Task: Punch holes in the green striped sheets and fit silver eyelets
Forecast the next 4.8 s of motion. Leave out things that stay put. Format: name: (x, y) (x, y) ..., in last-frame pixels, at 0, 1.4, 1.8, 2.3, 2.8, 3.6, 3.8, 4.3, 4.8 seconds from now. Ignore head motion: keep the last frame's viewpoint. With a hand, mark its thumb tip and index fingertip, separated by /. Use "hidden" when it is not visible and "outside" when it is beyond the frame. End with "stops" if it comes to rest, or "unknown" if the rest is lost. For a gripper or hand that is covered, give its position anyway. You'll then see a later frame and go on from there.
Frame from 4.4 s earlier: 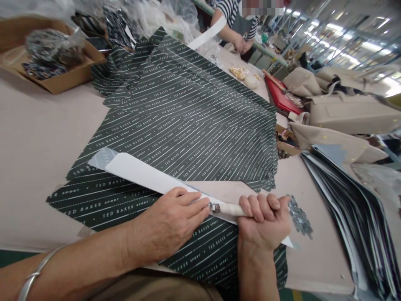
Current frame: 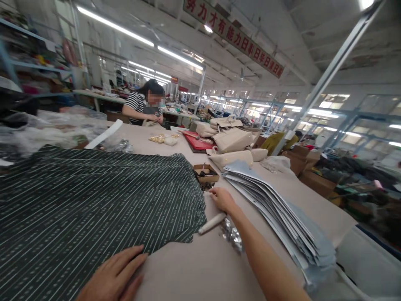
right hand: (210, 196)/(212, 191) (209, 213)/(212, 215) outside outside outside outside outside outside outside

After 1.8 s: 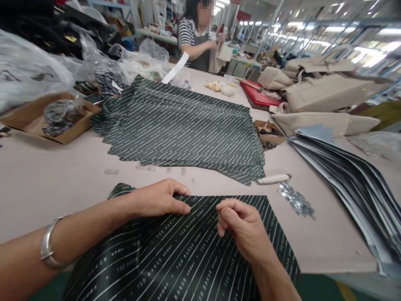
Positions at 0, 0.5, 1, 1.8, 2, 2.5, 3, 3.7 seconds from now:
green striped sheet with white backing strip: (182, 247) (181, 255) (182, 259) (184, 261) (187, 261) (190, 263) (191, 265) (185, 263)
small dark metal fastener: hidden (203, 213) (198, 214) hidden hidden hidden hidden (200, 223)
left hand: (194, 214)/(191, 215) (196, 219)/(196, 217) (194, 219)/(197, 219) (194, 218)/(190, 220) (195, 218)/(188, 224) (194, 222)/(197, 224) (194, 225)/(195, 231) (197, 217)/(195, 228)
right hand: (221, 206)/(217, 210) (205, 212)/(201, 209) (202, 214)/(199, 213) (202, 216)/(199, 216) (205, 218)/(203, 203) (209, 230)/(204, 233) (207, 228)/(202, 228) (204, 223)/(203, 225)

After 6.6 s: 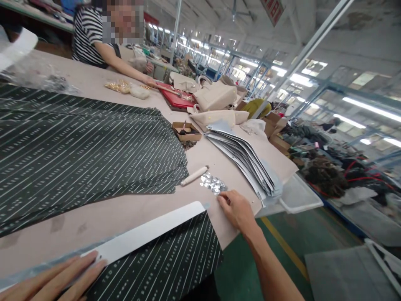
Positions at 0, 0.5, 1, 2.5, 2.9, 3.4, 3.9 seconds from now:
white-handled hand tool: (195, 175) (195, 175) (195, 175) (192, 179) (206, 168) (142, 233) (130, 240)
small silver washer: hidden hidden (143, 224) (93, 262) (92, 265) (95, 266) (95, 266)
right hand: (222, 199)/(219, 198) (217, 196)/(218, 201) (142, 222)/(145, 227) (187, 185)/(182, 180) (211, 165)/(207, 162) (157, 187)/(154, 205) (150, 190)/(133, 218)

